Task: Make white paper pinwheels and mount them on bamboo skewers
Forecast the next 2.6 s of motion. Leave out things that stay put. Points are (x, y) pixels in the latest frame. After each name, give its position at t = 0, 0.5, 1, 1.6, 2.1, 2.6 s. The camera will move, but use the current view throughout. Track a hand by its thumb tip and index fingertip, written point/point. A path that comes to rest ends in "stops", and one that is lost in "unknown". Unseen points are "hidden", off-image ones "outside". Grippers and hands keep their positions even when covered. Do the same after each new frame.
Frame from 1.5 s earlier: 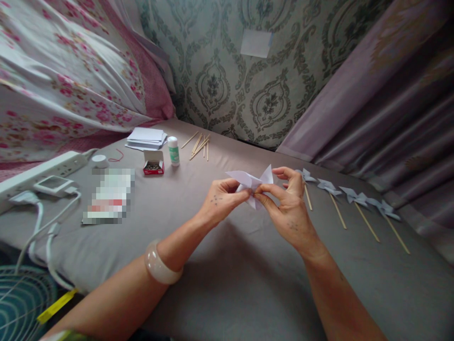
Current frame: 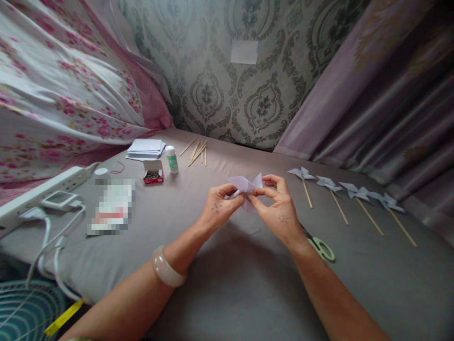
left hand: (248, 195)/(251, 195) (246, 200)/(250, 200) (246, 203)/(249, 203) stops

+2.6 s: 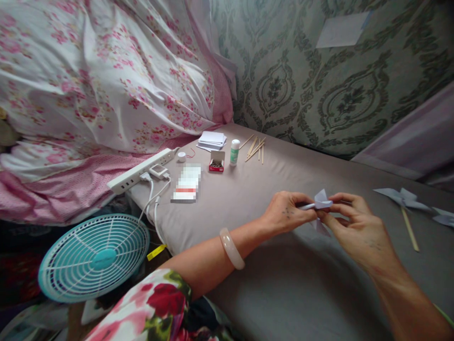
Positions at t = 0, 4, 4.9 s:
white paper pinwheel: (321, 203) (320, 229) (358, 224)
right hand: (319, 208)/(318, 211) (325, 226)/(338, 230) (360, 227)/(347, 218)

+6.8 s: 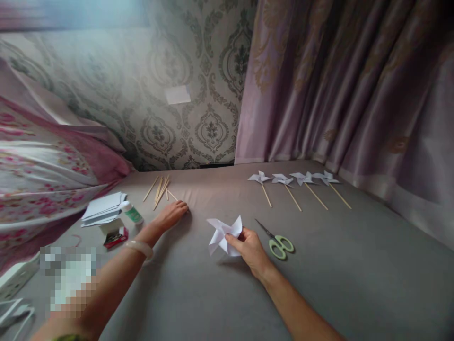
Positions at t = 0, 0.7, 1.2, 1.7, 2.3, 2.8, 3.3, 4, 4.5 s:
white paper pinwheel: (226, 236) (230, 201) (212, 219) (202, 225) (206, 225) (205, 220) (205, 220) (205, 228) (202, 224)
bamboo skewer: (177, 200) (200, 223) (195, 234) (193, 228) (195, 225) (199, 217) (201, 216) (195, 221) (192, 219)
left hand: (183, 211)/(186, 216) (201, 196)/(196, 193) (198, 210)/(199, 204) (200, 215)/(200, 209) (200, 219)/(200, 212) (203, 221)/(203, 213) (203, 224)/(204, 216) (198, 224)/(203, 218) (194, 224)/(200, 217)
right hand: (224, 235)/(225, 233) (231, 206)/(230, 197) (216, 215)/(217, 216) (210, 219)/(208, 221) (216, 218)/(208, 219) (213, 213)/(209, 214) (213, 215)/(208, 215) (214, 219)/(198, 218) (210, 218)/(202, 217)

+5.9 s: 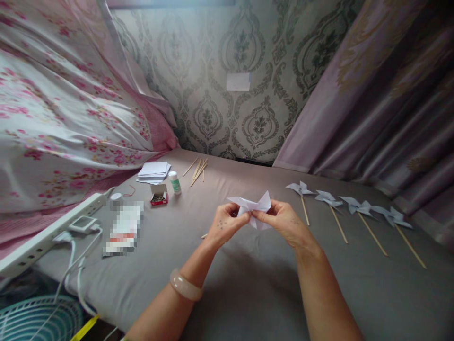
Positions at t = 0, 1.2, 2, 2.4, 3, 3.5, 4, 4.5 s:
white paper pinwheel: (252, 210) (253, 212) (252, 206) (268, 202) (282, 197) (272, 185) (263, 179) (260, 179)
bamboo skewer: (224, 226) (224, 226) (240, 219) (246, 216) (258, 230) (259, 220) (255, 214) (253, 211)
left hand: (254, 214)/(253, 214) (256, 218)/(256, 216) (250, 215)/(253, 210) (244, 228)/(249, 225) (262, 239)/(262, 237) (265, 231)/(263, 226) (261, 224)/(259, 220) (258, 222)/(257, 218)
right hand: (251, 212)/(250, 208) (251, 214)/(253, 215) (254, 209)/(253, 206) (271, 205)/(270, 201) (287, 197)/(282, 197) (309, 183)/(300, 184) (292, 197)/(283, 190) (274, 206)/(267, 210)

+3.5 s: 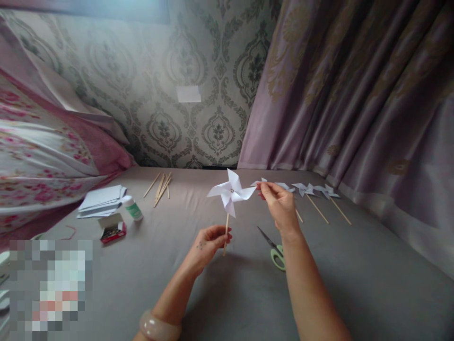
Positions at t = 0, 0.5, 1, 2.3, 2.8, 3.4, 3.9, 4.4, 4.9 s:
white paper pinwheel: (232, 191) (224, 187) (221, 187) (228, 188) (229, 188) (228, 189) (228, 189) (207, 187) (198, 188)
bamboo skewer: (227, 227) (222, 222) (221, 220) (224, 224) (223, 223) (224, 224) (223, 224) (214, 220) (207, 213)
left hand: (233, 237)/(232, 232) (229, 232)/(228, 227) (227, 230)/(226, 225) (229, 233)/(229, 228) (229, 232)/(229, 228) (228, 233)/(228, 228) (230, 233)/(231, 228) (222, 226)/(220, 222) (217, 224)/(214, 219)
right hand: (260, 184)/(255, 185) (251, 198)/(243, 193) (237, 210)/(233, 215) (250, 204)/(244, 191) (240, 210)/(232, 204) (247, 206)/(241, 195) (234, 215)/(228, 205) (222, 224)/(221, 227) (215, 230)/(215, 233)

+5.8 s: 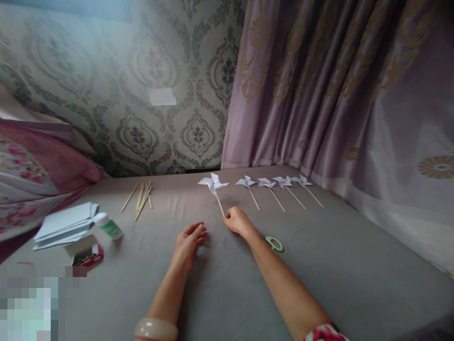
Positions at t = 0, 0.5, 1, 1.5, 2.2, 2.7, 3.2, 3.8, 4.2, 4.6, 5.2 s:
white paper pinwheel: (214, 183) (226, 184) stops
bamboo skewer: (221, 206) (231, 203) (231, 200) (230, 201) (231, 199) (231, 199) (231, 199) (231, 201) stops
left hand: (206, 224)/(204, 224) (207, 224)/(205, 224) (207, 224)/(205, 225) (206, 223)/(205, 225) (206, 224)/(205, 225) (207, 224)/(205, 225) (206, 224)/(205, 226) (206, 225)/(205, 226) (207, 227)/(205, 228) (208, 227)/(206, 228) (205, 233)/(209, 232)
right hand: (224, 219)/(225, 221) (230, 214)/(234, 212) (229, 210)/(232, 207) (231, 209)/(232, 210) (234, 207)/(233, 208) (234, 207)/(232, 208) (232, 206)/(233, 208) (229, 210)/(234, 207) (233, 215)/(236, 212) (232, 215)/(235, 212) (232, 232)/(234, 233)

